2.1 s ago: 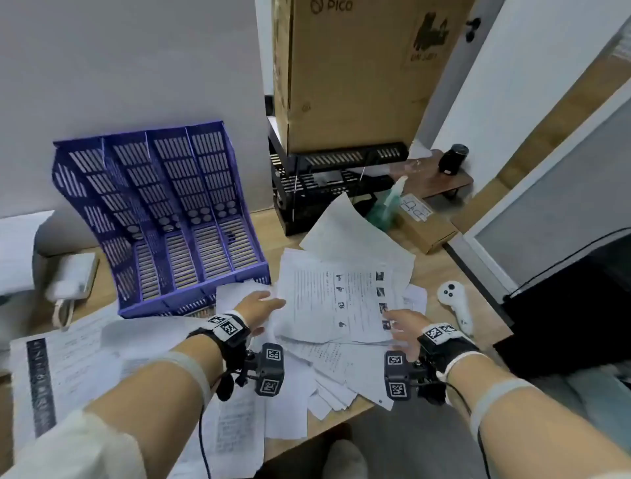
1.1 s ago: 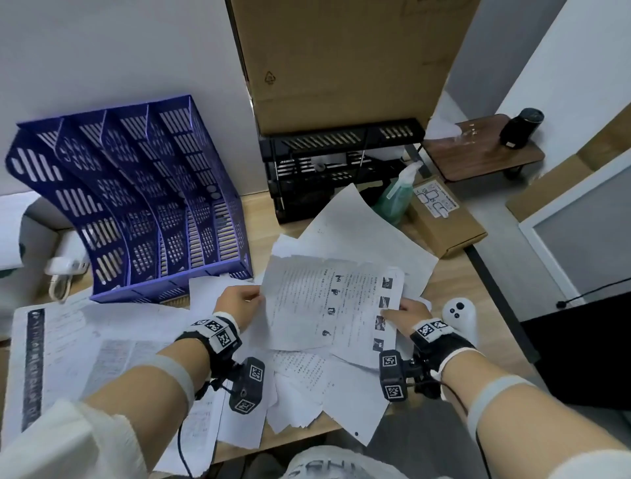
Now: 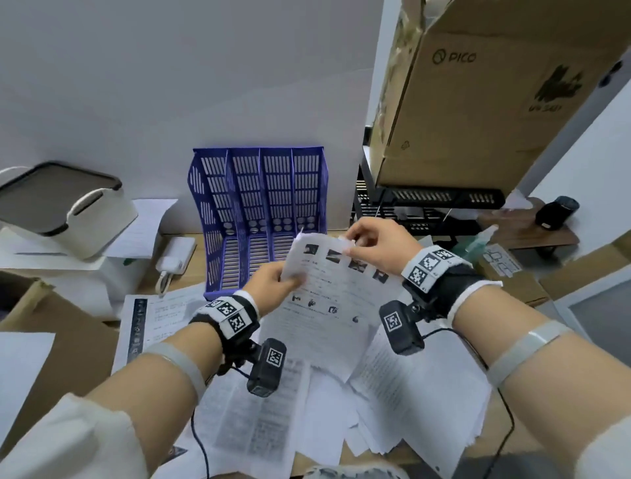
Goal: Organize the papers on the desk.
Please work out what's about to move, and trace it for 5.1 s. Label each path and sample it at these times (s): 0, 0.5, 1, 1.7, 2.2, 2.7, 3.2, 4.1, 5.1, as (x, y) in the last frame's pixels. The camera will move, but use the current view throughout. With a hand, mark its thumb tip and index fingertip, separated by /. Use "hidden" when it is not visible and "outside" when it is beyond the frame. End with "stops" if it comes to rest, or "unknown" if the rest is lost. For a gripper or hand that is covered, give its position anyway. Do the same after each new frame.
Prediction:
printed sheets with small photos: (330, 304) (367, 303) (403, 329) (396, 307) stops
stack of white text pages: (394, 380) (394, 380) (394, 380) (370, 369) (353, 315) (399, 302) (414, 294) (294, 336) (296, 277)
plain-backed white sheet: (323, 410) (323, 410) (323, 410) (323, 410) (323, 410) (320, 347) (320, 310) hidden hidden
printed sheet with black banner: hidden hidden hidden hidden hidden hidden hidden (261, 328) (249, 337)
left hand: (305, 275)/(304, 280) (258, 304)/(259, 299) (194, 368)/(175, 350) (355, 363)/(347, 363) (341, 285)/(348, 283) (301, 322)/(275, 312) (304, 264)/(302, 264) (223, 307)/(230, 318) (209, 385)/(212, 387)
right hand: (344, 250)/(349, 245) (403, 303)/(403, 308) (435, 319)/(436, 322) (389, 392)/(390, 362) (344, 353)/(348, 321) (433, 319)/(428, 318) (441, 316)/(439, 313) (309, 357)/(307, 354) (321, 286)/(308, 272)

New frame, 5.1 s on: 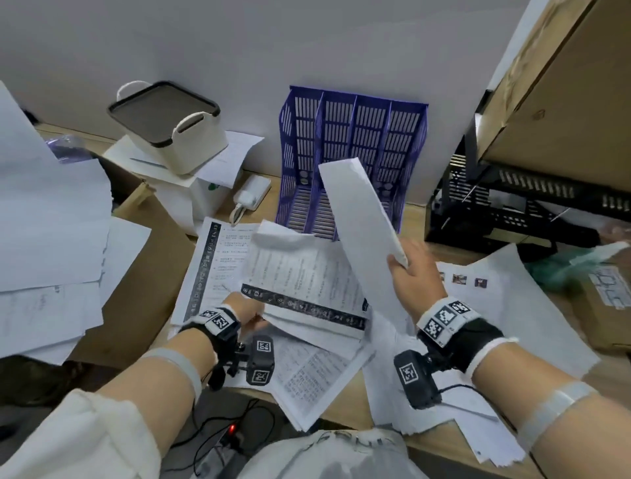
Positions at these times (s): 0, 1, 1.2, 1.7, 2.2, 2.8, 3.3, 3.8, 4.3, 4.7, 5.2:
stack of white text pages: (367, 237) (275, 274) (287, 272) (288, 280) (286, 315) (293, 316) (293, 315) (291, 318) (292, 302) (317, 243) (437, 262)
printed sheet with black banner: (306, 281) (308, 327) (308, 327) (308, 327) (191, 339) (201, 307) (211, 309) (196, 337) (279, 359) stops
printed sheet with black side stripe: (217, 267) (217, 267) (217, 267) (219, 278) (218, 273) (228, 260) (237, 253) (224, 267) (218, 258) (213, 260) (205, 264)
small bunch of white sheets: hidden hidden hidden hidden hidden (194, 294) (194, 294) (185, 283) (174, 270) (153, 184) (302, 269)
left hand: (260, 312)/(262, 315) (253, 278)/(254, 259) (256, 270)/(255, 256) (188, 347)/(173, 336) (192, 329)/(202, 326) (223, 311)/(225, 303) (228, 326)/(224, 309) (188, 322)/(194, 329) (178, 287)/(167, 294) (177, 188)/(162, 200) (255, 270)/(242, 281)
right hand: (390, 254)/(380, 236) (305, 271)/(311, 239) (319, 272)/(320, 251) (320, 286)/(318, 287) (318, 312)/(319, 308) (320, 316)/(317, 312) (321, 315)/(320, 312) (321, 314)/(320, 313) (323, 298)/(322, 296) (352, 251)/(350, 246) (465, 288)/(464, 279)

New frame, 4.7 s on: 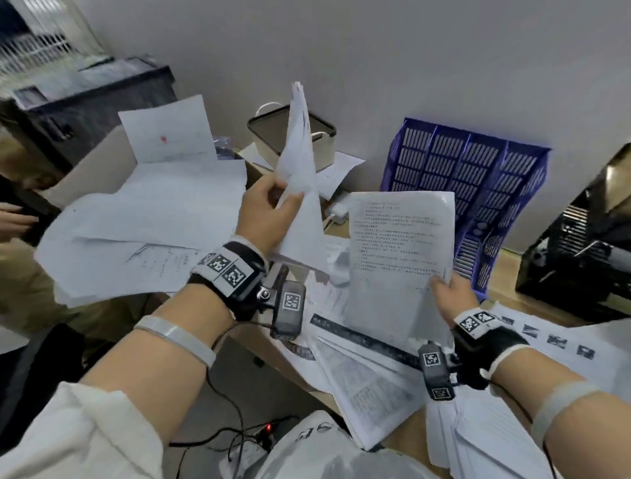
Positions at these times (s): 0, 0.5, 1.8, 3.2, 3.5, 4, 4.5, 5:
stack of white text pages: (399, 265) (529, 311) (317, 311) (400, 340) (384, 366) (388, 342) (409, 340) (458, 310)
small bunch of white sheets: (301, 183) (389, 282) (360, 254) stops
white titled text page: hidden hidden (421, 324) (492, 300) (402, 305) (395, 329) hidden hidden
left hand: (303, 190)/(292, 198) (335, 277)/(323, 284) (294, 302)/(294, 302) (378, 334)/(380, 328) (377, 316)/(381, 324) (364, 275)/(387, 302) (389, 314)/(391, 305) (438, 285)/(435, 275)
right hand: (435, 279)/(432, 275) (561, 345)/(560, 337) (396, 350)/(414, 347) (515, 332)/(508, 318) (403, 354)/(395, 350) (385, 361)/(380, 348) (442, 360)/(467, 348) (479, 329)/(491, 323)

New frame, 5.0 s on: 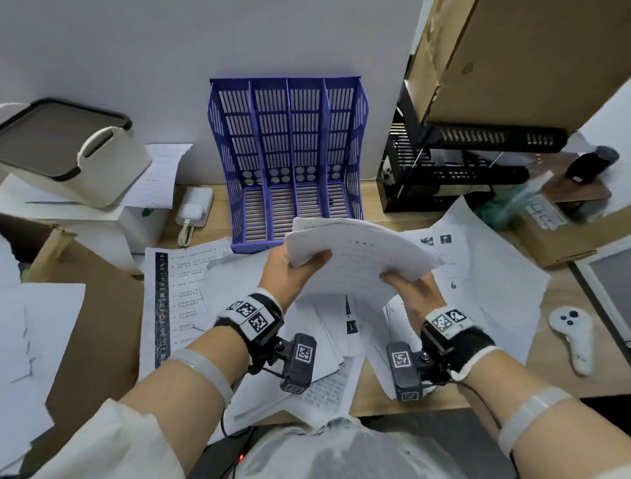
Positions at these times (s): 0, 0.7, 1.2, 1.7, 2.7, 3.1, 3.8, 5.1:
stack of white text pages: (357, 265) (399, 285) (400, 285) (402, 289) (440, 271) (403, 286) (397, 269) (382, 274)
white titled text page: hidden (274, 316) (274, 316) (294, 317) (360, 257) (304, 328) (355, 301) hidden
left hand: (330, 251)/(323, 242) (232, 315)/(204, 306) (271, 285)/(265, 270) (291, 269)/(284, 253) (290, 210)/(301, 200) (261, 269)/(253, 280) (307, 233)/(316, 227) (343, 266)/(340, 255)
right hand: (380, 272)/(385, 259) (423, 306)/(426, 311) (420, 307)/(428, 309) (424, 309)/(432, 310) (423, 290)/(424, 289) (424, 302)/(422, 295) (411, 295)/(405, 290) (383, 298)/(389, 284)

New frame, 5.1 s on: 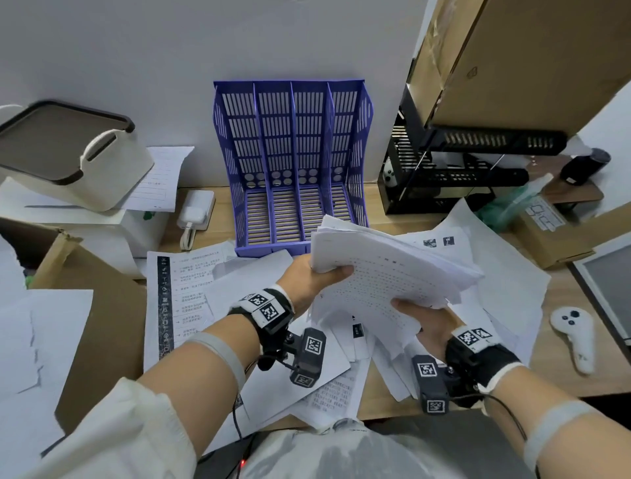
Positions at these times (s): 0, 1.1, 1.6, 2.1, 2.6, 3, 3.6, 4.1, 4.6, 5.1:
stack of white text pages: (389, 277) (424, 293) (425, 271) (408, 281) (415, 261) (383, 265) (390, 276) (411, 263) (372, 266) (357, 263)
white page with few text lines: (251, 296) (296, 333) (336, 297) (309, 316) (367, 288) (370, 275) hidden hidden hidden hidden
white contract with title cover: hidden hidden hidden hidden hidden hidden (335, 328) (335, 328) (335, 328) (240, 337)
left hand: (352, 269)/(347, 259) (311, 282)/(288, 265) (286, 262)/(290, 247) (269, 286)/(295, 268) (318, 251)/(337, 215) (320, 237)/(337, 203) (351, 266)/(350, 243) (290, 293)/(295, 279) (222, 345)/(214, 342) (230, 347)/(236, 328)
right hand: (392, 301)/(396, 287) (443, 316)/(448, 315) (427, 299)/(435, 297) (427, 301)/(432, 296) (408, 299)/(404, 282) (420, 258)/(407, 257) (406, 290)/(414, 275) (428, 283)/(431, 285) (386, 282)/(395, 283) (375, 282)/(385, 280)

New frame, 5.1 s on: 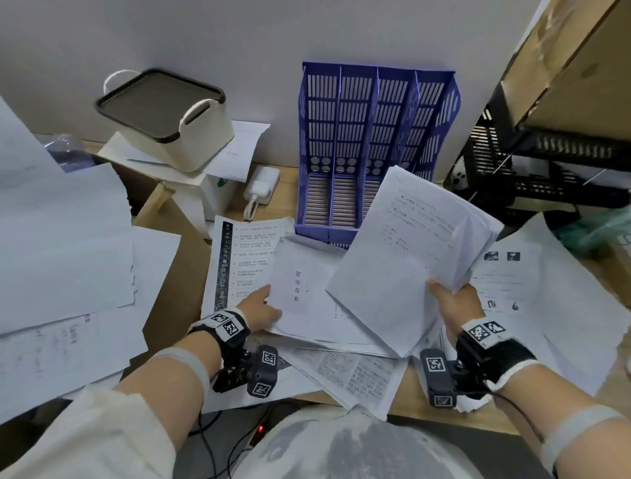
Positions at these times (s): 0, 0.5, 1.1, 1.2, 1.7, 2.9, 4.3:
stack of white text pages: (414, 259) (458, 213) (464, 207) (455, 220) (431, 246) (393, 251) (426, 267)
white contract with title cover: (315, 294) (321, 280) (423, 278) (431, 274) (449, 265) hidden hidden
left hand: (278, 314)/(285, 299) (283, 222)/(285, 228) (388, 195)/(384, 191) (390, 195)/(384, 191) (391, 173)/(387, 178) (361, 237)/(362, 219) (404, 227)/(399, 220)
right hand: (431, 281)/(441, 282) (481, 242)/(479, 255) (478, 258)/(473, 256) (468, 285)/(452, 263) (456, 295)/(438, 267) (441, 263)/(435, 245) (477, 268)/(478, 246)

